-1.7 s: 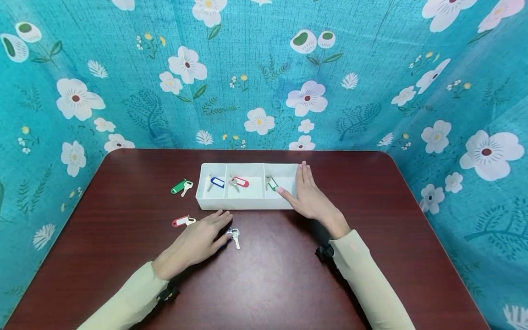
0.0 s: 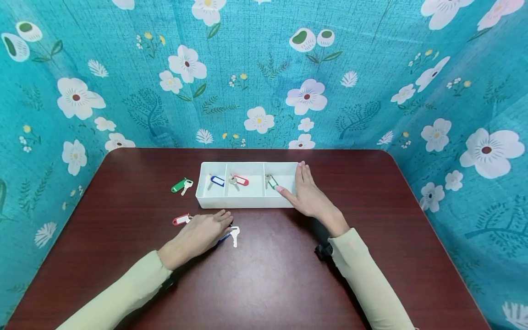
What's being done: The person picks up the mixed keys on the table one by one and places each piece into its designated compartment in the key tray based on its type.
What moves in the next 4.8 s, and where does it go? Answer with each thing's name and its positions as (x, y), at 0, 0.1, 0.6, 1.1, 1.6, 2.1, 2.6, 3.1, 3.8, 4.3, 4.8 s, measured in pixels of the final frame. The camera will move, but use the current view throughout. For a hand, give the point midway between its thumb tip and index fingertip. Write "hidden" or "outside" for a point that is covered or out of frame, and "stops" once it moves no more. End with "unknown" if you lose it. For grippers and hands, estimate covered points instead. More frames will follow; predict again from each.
key with blue tag: (231, 235) (231, 235) (229, 234) (229, 235) (228, 236) (223, 237) (223, 230) (225, 229) (223, 215) (220, 201) (214, 192)
left hand: (235, 224) (236, 223) (229, 226) (228, 228) (224, 231) (219, 228) (224, 225) (227, 224) (226, 210) (220, 197) (214, 189)

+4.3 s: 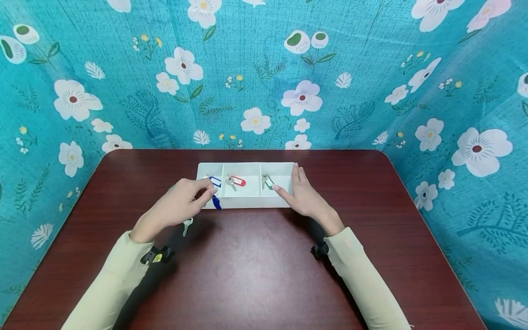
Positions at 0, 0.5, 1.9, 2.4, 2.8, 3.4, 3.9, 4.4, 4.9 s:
key with blue tag: (216, 201) (210, 192) (212, 175) (215, 173) (217, 171) (217, 169) (217, 171) stops
left hand: (216, 197) (211, 188) (212, 170) (213, 169) (216, 166) (217, 165) (218, 168) stops

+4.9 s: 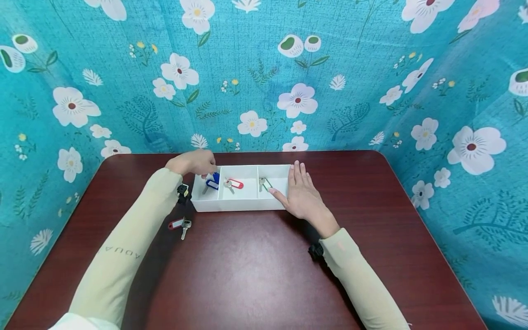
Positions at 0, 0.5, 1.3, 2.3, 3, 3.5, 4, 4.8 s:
key with blue tag: (215, 177) (216, 176) (209, 187) stops
left hand: (217, 174) (219, 171) (218, 173) (212, 177) (207, 187) (199, 193) (195, 201) (191, 215)

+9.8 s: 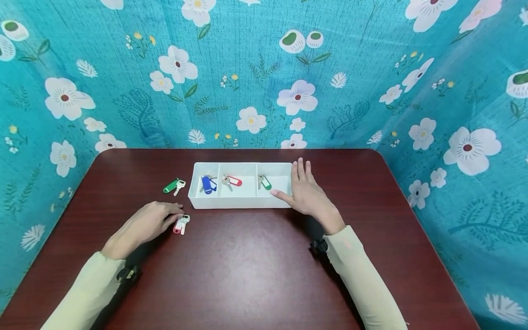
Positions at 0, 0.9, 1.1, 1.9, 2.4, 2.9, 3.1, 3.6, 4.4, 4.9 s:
key with red tag: (181, 225) (178, 225) (180, 224) (181, 221) (185, 215) (188, 214) (192, 211) (202, 205) (209, 193) (217, 187)
left hand: (185, 216) (182, 217) (182, 216) (181, 214) (187, 210) (193, 206) (196, 204) (205, 199) (212, 186) (220, 180)

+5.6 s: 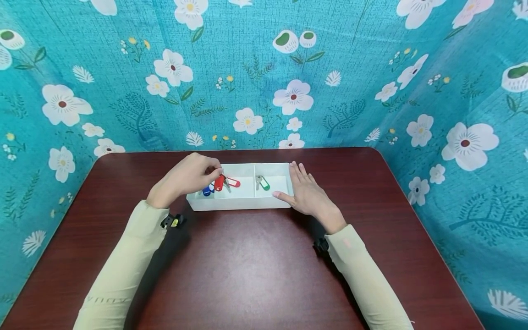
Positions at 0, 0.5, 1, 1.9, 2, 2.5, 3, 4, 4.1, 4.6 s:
key with red tag: (220, 182) (226, 180) (232, 176) (240, 175) (241, 175) (244, 176) (244, 179) (241, 183) stops
left hand: (225, 175) (233, 173) (238, 169) (244, 167) (245, 168) stops

